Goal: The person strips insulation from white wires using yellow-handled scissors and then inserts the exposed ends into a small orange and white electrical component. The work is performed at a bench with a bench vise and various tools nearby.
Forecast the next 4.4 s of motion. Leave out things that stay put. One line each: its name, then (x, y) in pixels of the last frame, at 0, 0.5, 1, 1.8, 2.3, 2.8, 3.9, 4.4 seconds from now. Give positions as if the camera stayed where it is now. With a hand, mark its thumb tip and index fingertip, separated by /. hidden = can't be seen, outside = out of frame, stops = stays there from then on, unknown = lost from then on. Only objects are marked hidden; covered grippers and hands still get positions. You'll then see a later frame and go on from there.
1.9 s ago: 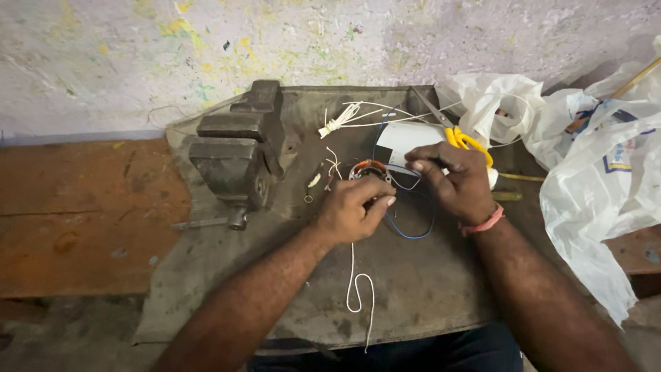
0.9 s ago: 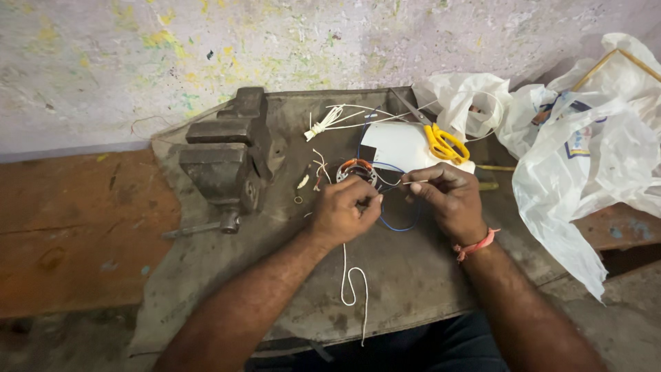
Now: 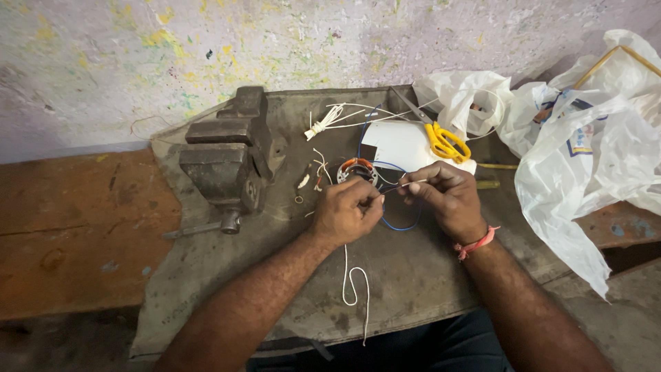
left hand: (382, 199)/(375, 198) (381, 198)/(374, 198) (380, 198)/(375, 197) (382, 199)/(375, 198) (381, 198)/(374, 199) (384, 199)/(378, 197) (379, 202)/(383, 194) (380, 202)/(380, 185)
right hand: (414, 185)/(412, 182) (416, 184)/(414, 180) (417, 183)/(413, 180) (415, 185)/(413, 183) (416, 185)/(413, 183) (408, 191)/(408, 187) (390, 204)/(394, 196) (401, 203)/(401, 198)

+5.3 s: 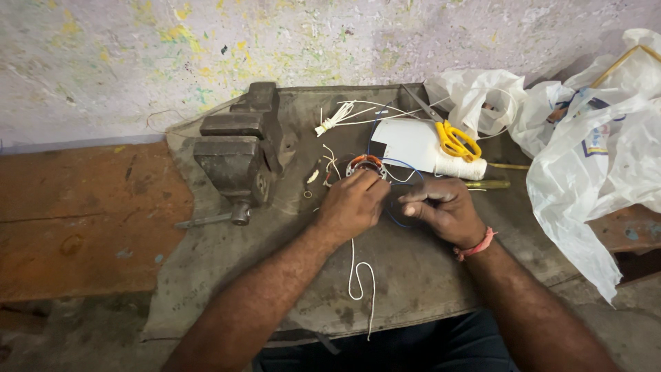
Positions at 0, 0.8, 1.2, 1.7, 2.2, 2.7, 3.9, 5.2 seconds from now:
short white-sleeved wire piece: (313, 177) (310, 161) (309, 154) (333, 169) (342, 175) (348, 178) (374, 129) (383, 126)
thin white lead wire: (403, 181) (400, 183) (400, 182) (401, 181) (401, 180) (400, 178) (395, 170) (395, 170)
left hand: (380, 200)/(382, 191) (318, 170)/(311, 164) (314, 162)/(306, 142) (334, 176)/(336, 160) (341, 180)/(341, 175) (344, 184)/(344, 179) (367, 127)/(365, 133) (378, 128)/(374, 125)
right hand: (405, 211)/(405, 202) (451, 164)/(427, 167) (440, 166)/(423, 169) (437, 167)/(423, 170) (432, 170)/(419, 174) (423, 171)/(420, 160) (383, 126)/(383, 118) (388, 124)/(388, 118)

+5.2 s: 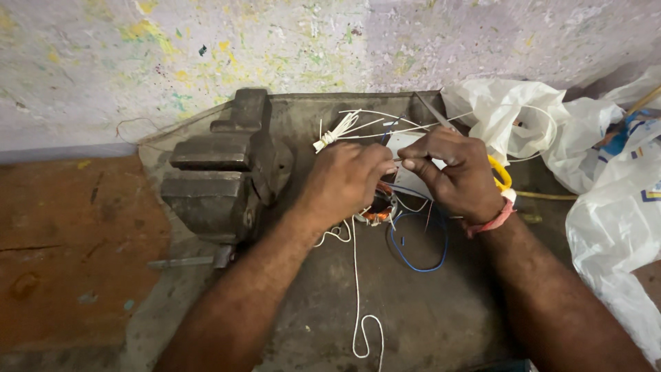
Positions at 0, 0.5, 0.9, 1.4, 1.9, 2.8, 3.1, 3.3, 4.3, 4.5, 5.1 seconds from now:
yellow-handled scissors: (450, 128) (450, 128) (457, 146) (446, 143) (398, 142) (378, 165) (382, 162) (384, 162) (373, 153) (371, 154) (367, 153)
short white-sleeved wire piece: (398, 162) (388, 170) (359, 140) (344, 133) (331, 121) (334, 132) (333, 129) (335, 128) (345, 152) stops
left hand: (392, 165)/(387, 162) (380, 172)/(375, 180) (358, 146)/(364, 142) (345, 140)/(353, 130) (327, 126)/(331, 121) (335, 133)/(339, 134) (335, 133)/(339, 134) (336, 132)/(339, 134) (347, 137)/(348, 131) (345, 136)/(345, 127) (345, 137)/(348, 135)
right hand: (404, 162)/(405, 154) (406, 170)/(413, 159) (470, 157)/(480, 143) (470, 168)/(467, 153) (426, 182)/(417, 117) (411, 200)/(392, 151) (417, 193)/(394, 144) (417, 191)/(395, 150) (391, 203)/(385, 135) (385, 209)/(384, 135) (381, 209)/(380, 137)

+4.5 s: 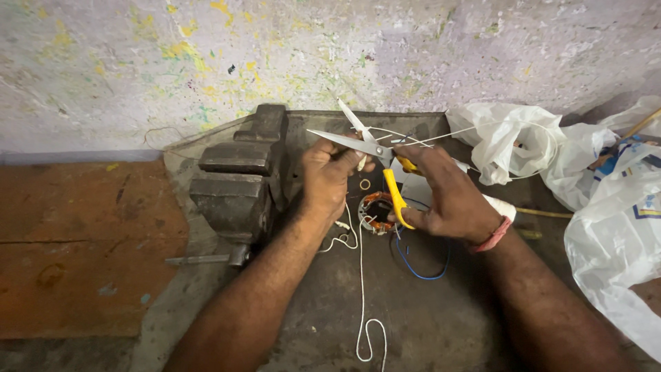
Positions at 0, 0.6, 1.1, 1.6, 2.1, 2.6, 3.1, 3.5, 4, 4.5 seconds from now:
yellow-handled scissors: (388, 160) (384, 160) (384, 160) (383, 160) (384, 161) (380, 163) (441, 140) (441, 167) (443, 169) (480, 182)
short white-sleeved wire piece: (362, 162) (363, 164) (363, 163) (364, 164) (366, 162) (361, 160) (361, 147) (384, 158) (392, 166) (405, 173)
left hand: (361, 148)/(361, 140) (361, 149)/(363, 147) (361, 149)/(361, 143) (364, 150)/(363, 146) (367, 154)/(368, 146) (362, 150)/(362, 143) (362, 148)/(369, 142) (381, 161)/(384, 157) (391, 170)/(392, 170) (398, 176)/(399, 176)
right hand: (396, 216)/(398, 147) (392, 216)/(395, 148) (395, 216)/(396, 150) (397, 217)/(398, 153) (394, 220)/(399, 151) (391, 214)/(391, 154) (443, 184)/(457, 151) (460, 189)/(461, 185) (464, 192)/(457, 186) (415, 181)/(415, 174)

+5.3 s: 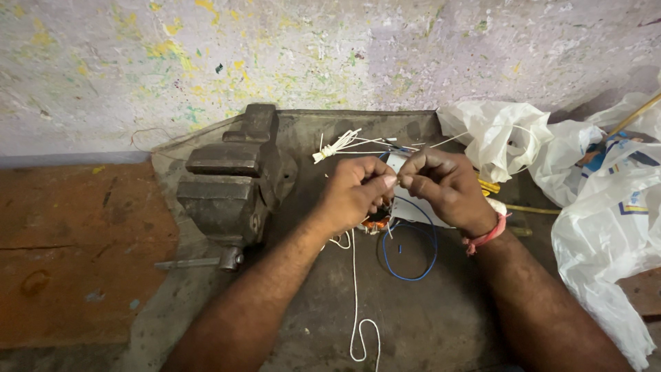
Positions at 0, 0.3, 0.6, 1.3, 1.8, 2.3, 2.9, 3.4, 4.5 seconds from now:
short white-sleeved wire piece: (398, 179) (400, 185) (400, 181) (395, 166) (397, 161) (342, 125) (345, 134) (356, 136) (380, 142)
left hand: (393, 180)/(395, 183) (394, 187)/(394, 175) (395, 180)/(396, 171) (384, 166)/(394, 157) (389, 166)/(395, 152) (344, 128)/(343, 128) (343, 139)/(345, 137) (356, 138)/(357, 126) (376, 155)/(373, 147)
right hand: (408, 179)/(405, 179) (420, 177)/(415, 183) (411, 175)/(405, 182) (412, 168)/(406, 170) (407, 164)/(403, 166) (292, 280)/(286, 261) (269, 326)/(269, 303) (387, 191)/(386, 187) (393, 128)/(393, 138)

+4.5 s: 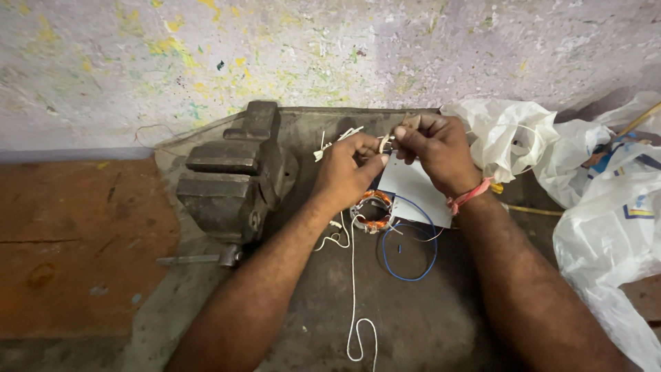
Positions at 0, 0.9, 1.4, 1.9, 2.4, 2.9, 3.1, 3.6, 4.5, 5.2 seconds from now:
short white-sleeved wire piece: (384, 144) (385, 148) (387, 151) (386, 151) (390, 155) (371, 153) (373, 158) (377, 157) (353, 140) (375, 161)
left hand: (380, 157)/(377, 149) (377, 155)/(378, 155) (373, 153)/(376, 166) (382, 161)/(379, 156) (385, 160)/(380, 157) (370, 160)/(366, 157) (371, 165)/(367, 161) (372, 159)/(373, 161) (346, 146)/(346, 149) (368, 162)/(363, 170)
right hand: (398, 130)/(398, 140) (390, 151)/(388, 149) (392, 157)/(387, 156) (392, 154)/(391, 162) (404, 149)/(404, 157) (395, 155)/(385, 131) (386, 160)/(376, 148) (386, 164)/(387, 158) (435, 109)/(434, 105) (384, 162)/(383, 156)

